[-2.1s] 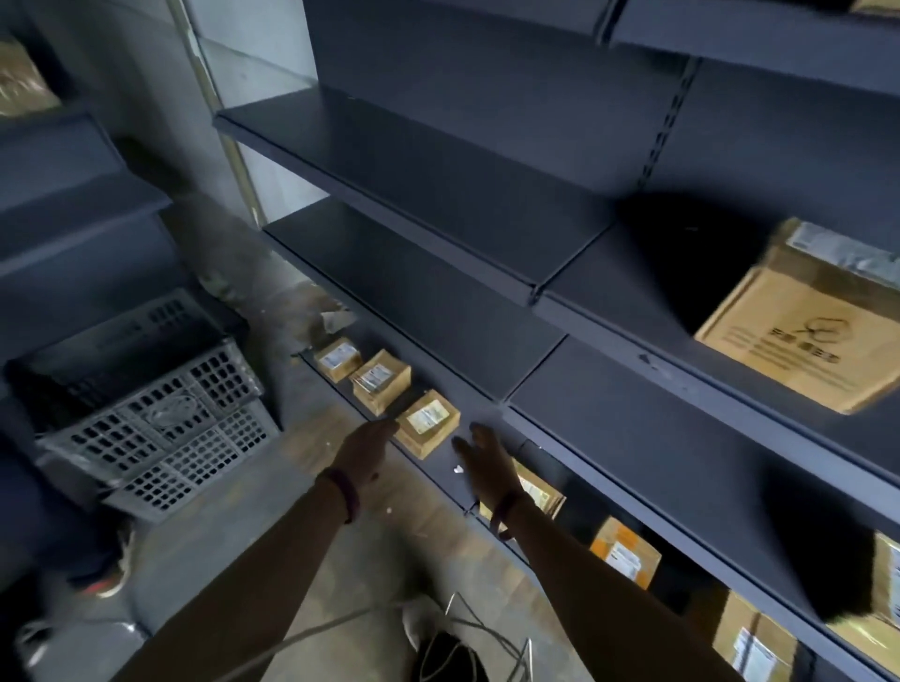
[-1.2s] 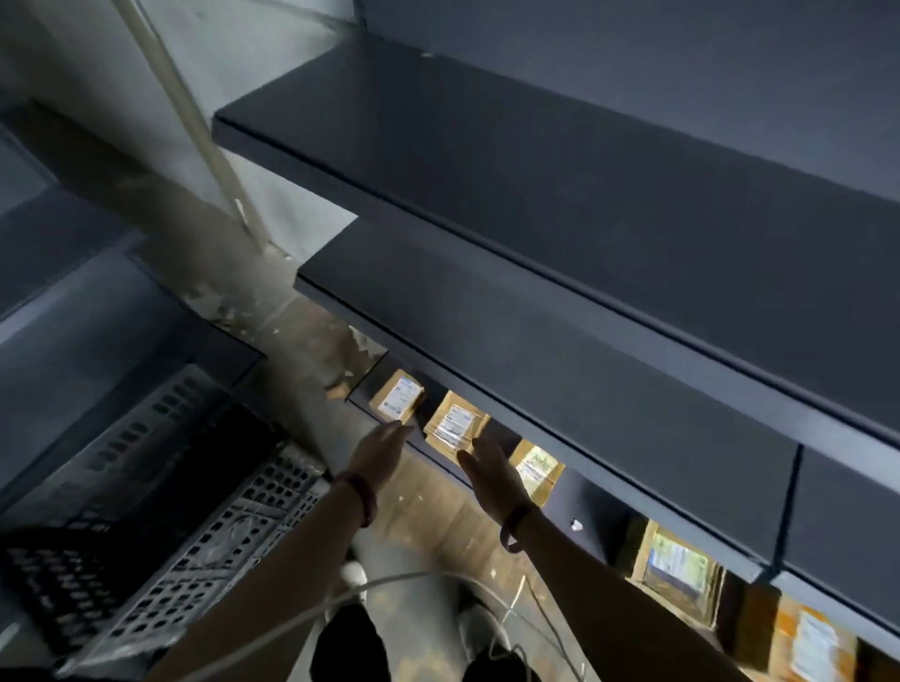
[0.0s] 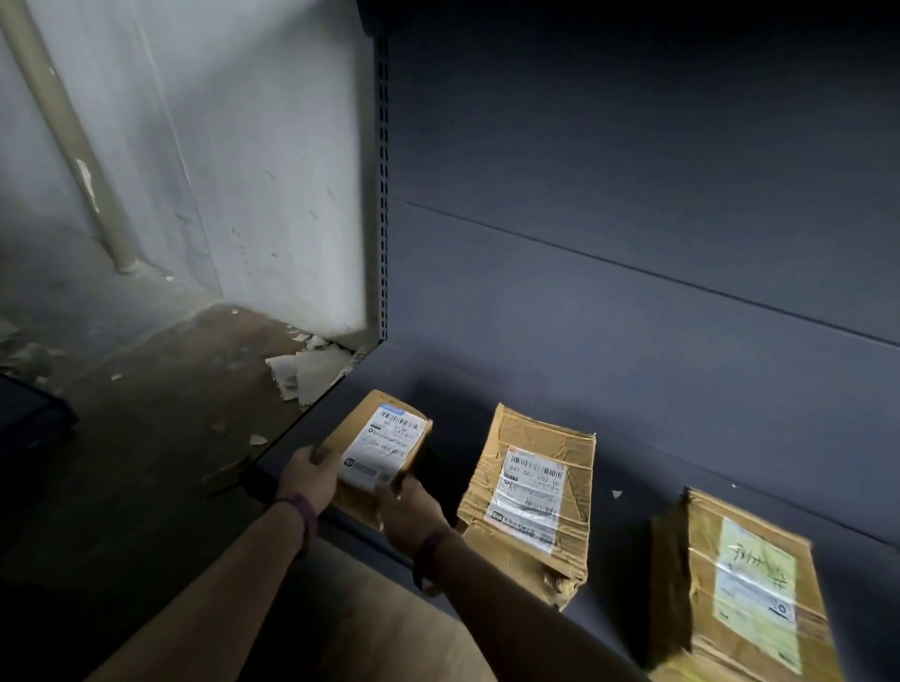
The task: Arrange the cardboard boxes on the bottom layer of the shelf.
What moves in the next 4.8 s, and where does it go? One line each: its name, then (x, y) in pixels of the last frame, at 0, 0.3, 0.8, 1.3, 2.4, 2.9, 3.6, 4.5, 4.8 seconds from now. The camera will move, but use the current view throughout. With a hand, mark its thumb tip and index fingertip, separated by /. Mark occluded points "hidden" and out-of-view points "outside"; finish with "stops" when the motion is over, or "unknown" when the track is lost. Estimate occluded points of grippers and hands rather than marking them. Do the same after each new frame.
small cardboard box with white and blue label: (374, 453) (381, 427) (373, 431) (379, 443) (362, 438) stops
crumpled cardboard box with white label: (530, 502) (530, 502) (530, 502) (530, 502) (535, 455) (527, 500) (494, 479) stops
cardboard box with handwritten pale green label: (745, 593) (745, 593) (745, 593) (745, 593) (745, 593) (745, 593) (737, 606) (735, 567) (717, 590)
left hand: (335, 451)/(327, 450) (351, 477)/(335, 459) (336, 466)/(334, 449) (331, 420)/(319, 403) (493, 462)/(490, 426) (508, 458)/(508, 450) (695, 569)/(672, 547) (729, 545)/(704, 529) (699, 552)/(684, 534)
right hand: (378, 480)/(386, 474) (402, 480)/(400, 472) (382, 466)/(388, 462) (396, 444)/(393, 454) (590, 492)/(582, 469) (593, 508)/(580, 508) (839, 635)/(826, 629) (847, 626)/(838, 601) (832, 636)/(812, 610)

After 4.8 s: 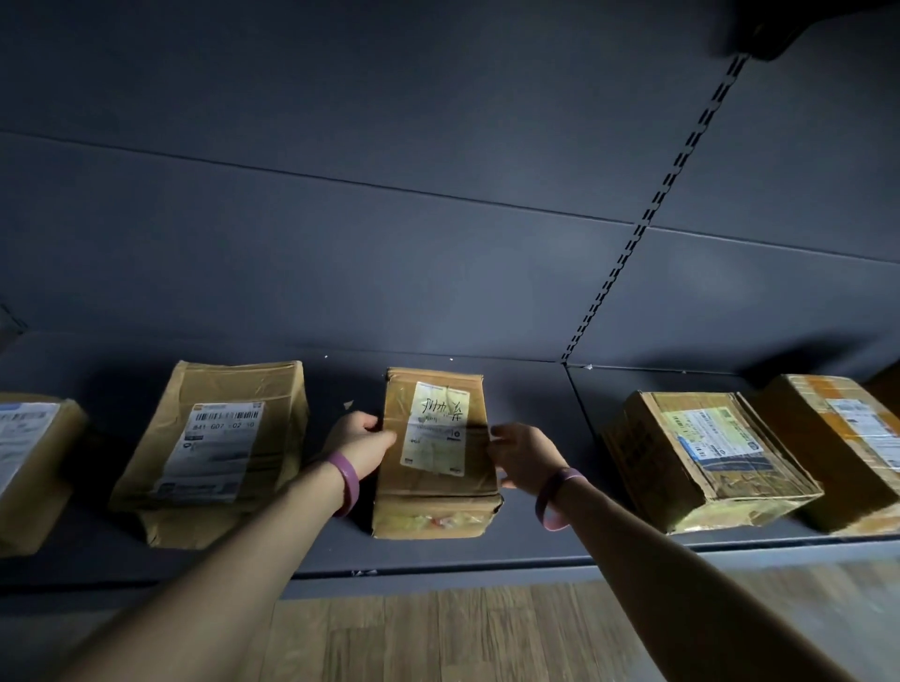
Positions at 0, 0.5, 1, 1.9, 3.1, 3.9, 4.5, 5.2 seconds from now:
cardboard box with handwritten pale green label: (436, 450) (404, 427) stops
square cardboard box with green and blue label: (710, 458) (710, 458) (701, 457) (681, 436) (617, 453) stops
cardboard box with orange tape: (837, 450) (837, 450) (837, 450) (837, 450) (837, 450) (826, 452) (832, 428) (811, 449)
left hand: (395, 429)/(388, 419) (573, 416)/(566, 397) (689, 426)/(649, 413) (675, 467)/(676, 446) (854, 434)/(827, 417) (880, 468)/(882, 466) (891, 491)/(870, 463) (899, 442)/(870, 419)
right hand: (492, 448)/(486, 434) (677, 444)/(665, 446) (787, 417)/(762, 414) (796, 465)/(794, 449) outside outside outside outside

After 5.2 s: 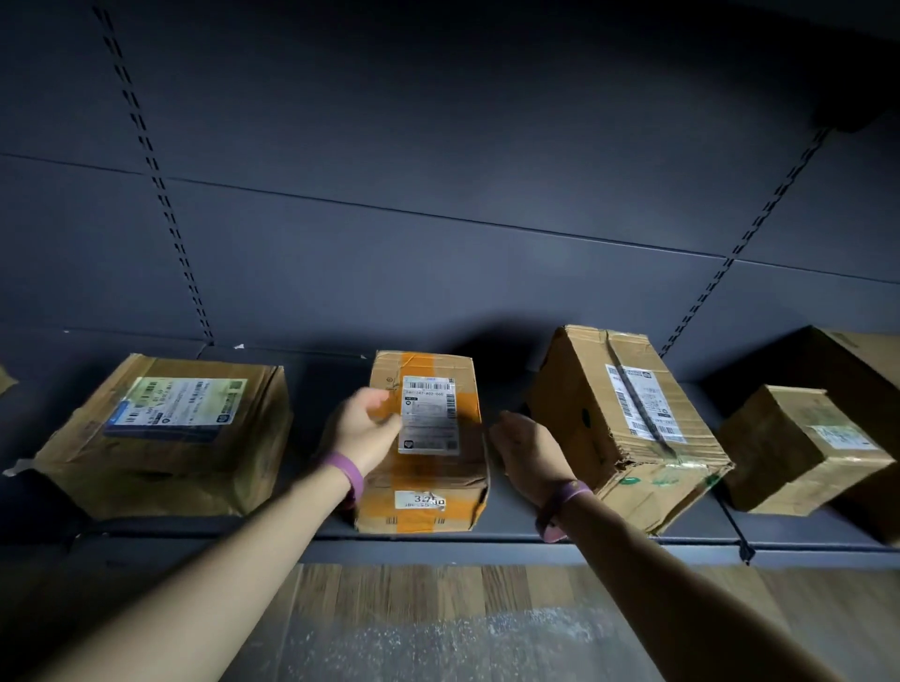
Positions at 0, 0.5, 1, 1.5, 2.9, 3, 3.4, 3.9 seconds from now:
tall cardboard box with split label and green marks: (629, 426) (629, 426) (602, 430) (606, 386) (536, 411) stops
left hand: (396, 415)/(389, 391) (612, 407)/(591, 387) (629, 431)/(608, 433) (665, 462)/(634, 440) (799, 414)/(786, 394) (832, 423)/(817, 405) (856, 445)/(811, 436) (828, 457)/(803, 443)
right hand: (494, 425)/(490, 444) (702, 414)/(684, 405) (711, 434)/(704, 455) (721, 464)/(715, 447) (890, 421)/(868, 429) outside/(899, 437) outside (887, 458)/(857, 449)

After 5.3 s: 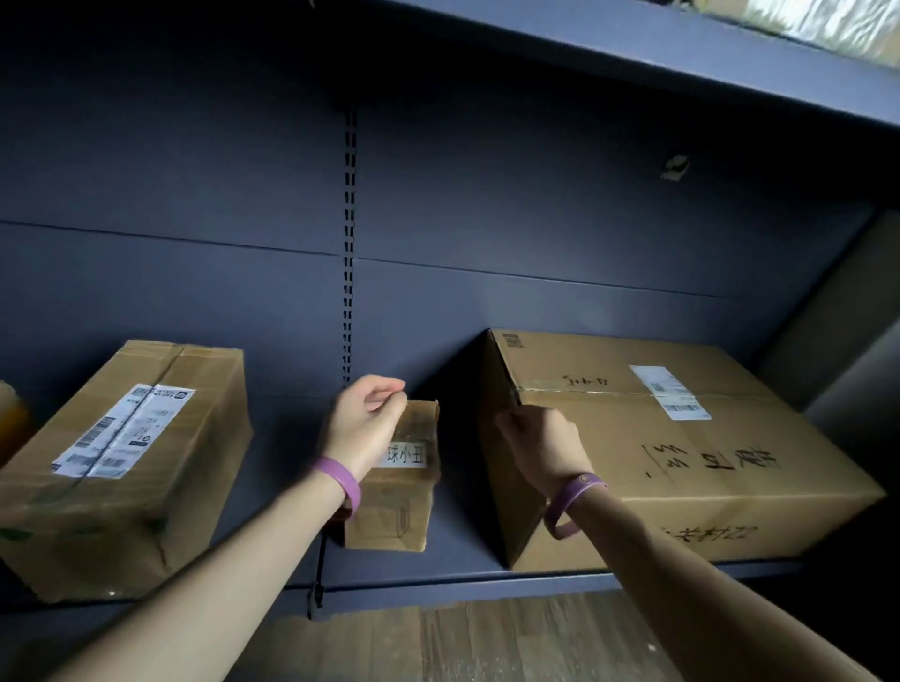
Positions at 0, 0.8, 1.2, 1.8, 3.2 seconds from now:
left hand: (396, 395)/(404, 385) (693, 398)/(677, 387) (580, 420)/(541, 395) (592, 424)/(541, 421) (576, 416)/(540, 424)
right hand: (503, 415)/(506, 446) (787, 397)/(770, 404) (788, 423)/(795, 418) (809, 424)/(816, 423) (794, 421)/(797, 426)

